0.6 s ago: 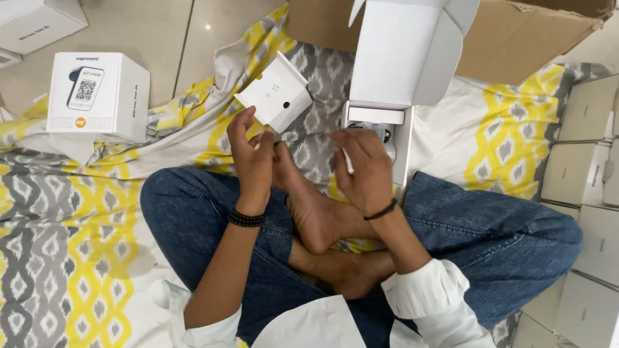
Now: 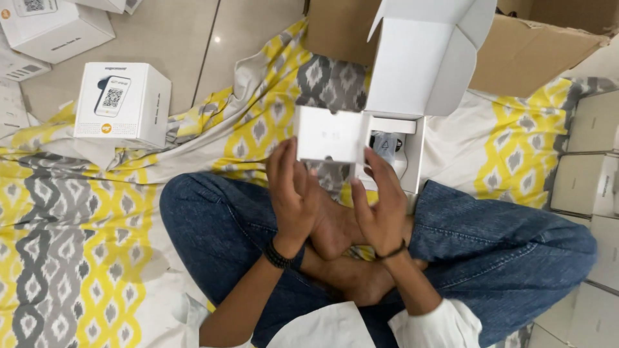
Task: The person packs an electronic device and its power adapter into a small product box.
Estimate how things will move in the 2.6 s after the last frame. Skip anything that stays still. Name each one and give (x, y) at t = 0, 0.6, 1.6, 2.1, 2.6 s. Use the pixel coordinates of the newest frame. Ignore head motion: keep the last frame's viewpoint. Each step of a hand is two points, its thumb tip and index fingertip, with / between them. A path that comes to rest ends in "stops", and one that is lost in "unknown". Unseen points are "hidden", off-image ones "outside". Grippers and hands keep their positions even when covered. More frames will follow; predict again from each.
white cardboard insert: (331, 135) (401, 162) (392, 152) (392, 140) (404, 133)
left hand: (313, 170)/(294, 139) (378, 197)/(368, 162) (382, 165)/(388, 159) (382, 151)/(393, 140) (387, 96)/(370, 82)
right hand: (356, 177)/(368, 148) (427, 189)/(439, 168) (411, 186)/(426, 158) (407, 186)/(424, 158) (464, 108)/(476, 100)

